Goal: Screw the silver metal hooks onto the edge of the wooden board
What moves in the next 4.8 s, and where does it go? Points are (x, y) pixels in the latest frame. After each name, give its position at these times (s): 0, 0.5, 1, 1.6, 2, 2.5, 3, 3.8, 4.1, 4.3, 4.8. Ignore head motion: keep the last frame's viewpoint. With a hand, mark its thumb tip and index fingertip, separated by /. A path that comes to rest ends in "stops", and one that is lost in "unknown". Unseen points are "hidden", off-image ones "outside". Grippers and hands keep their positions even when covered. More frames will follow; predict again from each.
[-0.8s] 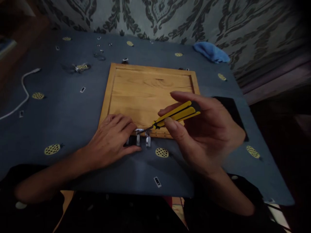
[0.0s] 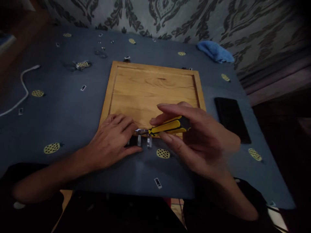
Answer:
yellow and black screwdriver: (165, 127) (167, 130) (165, 129) (136, 133) (149, 125) hidden (168, 130) (166, 137) (169, 129) (169, 134) (167, 138)
right hand: (156, 136)/(155, 105) (154, 135)/(149, 106) (155, 139)/(152, 104) (167, 105)/(171, 153) (155, 94)/(143, 107) unknown

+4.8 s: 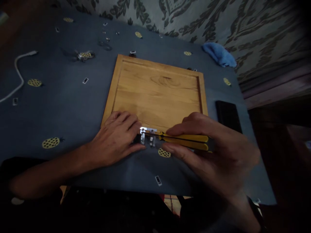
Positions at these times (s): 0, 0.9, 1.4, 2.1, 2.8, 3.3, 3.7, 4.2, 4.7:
yellow and black screwdriver: (181, 140) (182, 129) (206, 134) (182, 129) (181, 121) (179, 118) (181, 118) (178, 116) (179, 118)
right hand: (156, 141)/(165, 137) (164, 131)/(174, 126) (185, 133)/(191, 121) (170, 132)/(173, 124) (165, 125)/(173, 110) (168, 120)/(169, 104) (160, 120)/(178, 115) (164, 119)/(172, 119) (164, 122)/(174, 116)

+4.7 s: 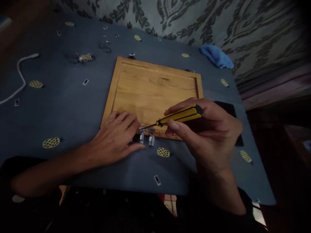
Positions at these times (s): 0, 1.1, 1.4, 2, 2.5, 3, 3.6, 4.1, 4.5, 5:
yellow and black screwdriver: (175, 117) (177, 124) (179, 124) (178, 122) (178, 123) (190, 124) (183, 123) (178, 124) (188, 125) (186, 127)
right hand: (162, 121)/(171, 115) (161, 125)/(167, 114) (163, 125)/(170, 120) (162, 124)/(169, 120) (161, 124)/(173, 125) (176, 120)/(185, 125) (168, 121)/(176, 121) (163, 128)/(166, 115) (174, 126)/(177, 121) (172, 128)/(178, 124)

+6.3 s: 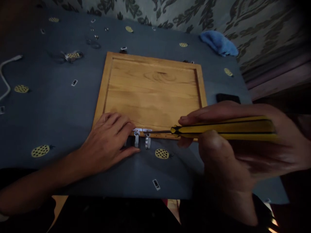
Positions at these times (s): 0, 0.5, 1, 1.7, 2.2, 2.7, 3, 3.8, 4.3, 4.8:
yellow and black screwdriver: (179, 137) (180, 133) (177, 143) (172, 139) (169, 137) (169, 135) (210, 123) (178, 128) (201, 111) (200, 117)
left hand: (142, 148)/(135, 130) (143, 147)/(135, 131) (143, 148)/(133, 132) (142, 147)/(134, 131) (143, 147)/(134, 131) (142, 147)/(134, 130) (142, 148)/(134, 130) (142, 148)/(135, 130) (142, 150)/(131, 124) (150, 153)/(139, 131)

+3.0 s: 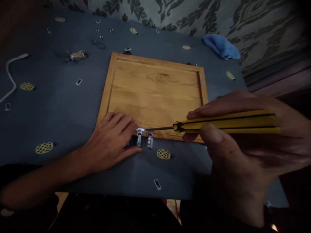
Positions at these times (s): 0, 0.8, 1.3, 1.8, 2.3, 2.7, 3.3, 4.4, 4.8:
yellow and black screwdriver: (216, 124) (183, 128) (206, 113) (205, 118) (200, 121) (200, 121) (196, 125) (198, 133) (192, 128)
left hand: (145, 148)/(137, 129) (145, 148)/(138, 130) (145, 150)/(134, 124) (152, 153)/(142, 131) (155, 150)/(144, 132) (152, 151)/(144, 132) stops
right hand: (190, 121)/(194, 109) (166, 130)/(171, 122) (202, 105)/(204, 112) (192, 111)/(201, 118) (186, 115)/(193, 121) (183, 117)/(194, 123) (177, 122)/(190, 129) (178, 138)/(180, 128) (176, 134)/(176, 126)

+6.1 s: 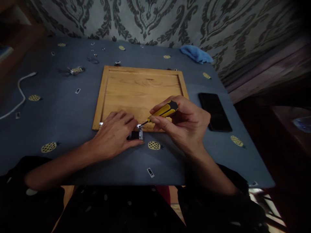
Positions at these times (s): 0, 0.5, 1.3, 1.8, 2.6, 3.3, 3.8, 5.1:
yellow and black screwdriver: (160, 113) (167, 113) (169, 109) (177, 110) (178, 111) (177, 110) (177, 110) (153, 114)
left hand: (142, 142)/(137, 127) (142, 142)/(135, 128) (142, 142)/(135, 128) (143, 141)/(137, 120) (131, 139)/(141, 117) (133, 139)/(140, 118) (134, 139)/(139, 116) (133, 139)/(137, 115)
right hand: (145, 117)/(155, 116) (154, 114)/(160, 112) (159, 106)/(162, 108) (165, 107)/(169, 111) (164, 108)/(170, 112) (163, 109)/(170, 113) (165, 108)/(170, 112) (143, 115)/(145, 112)

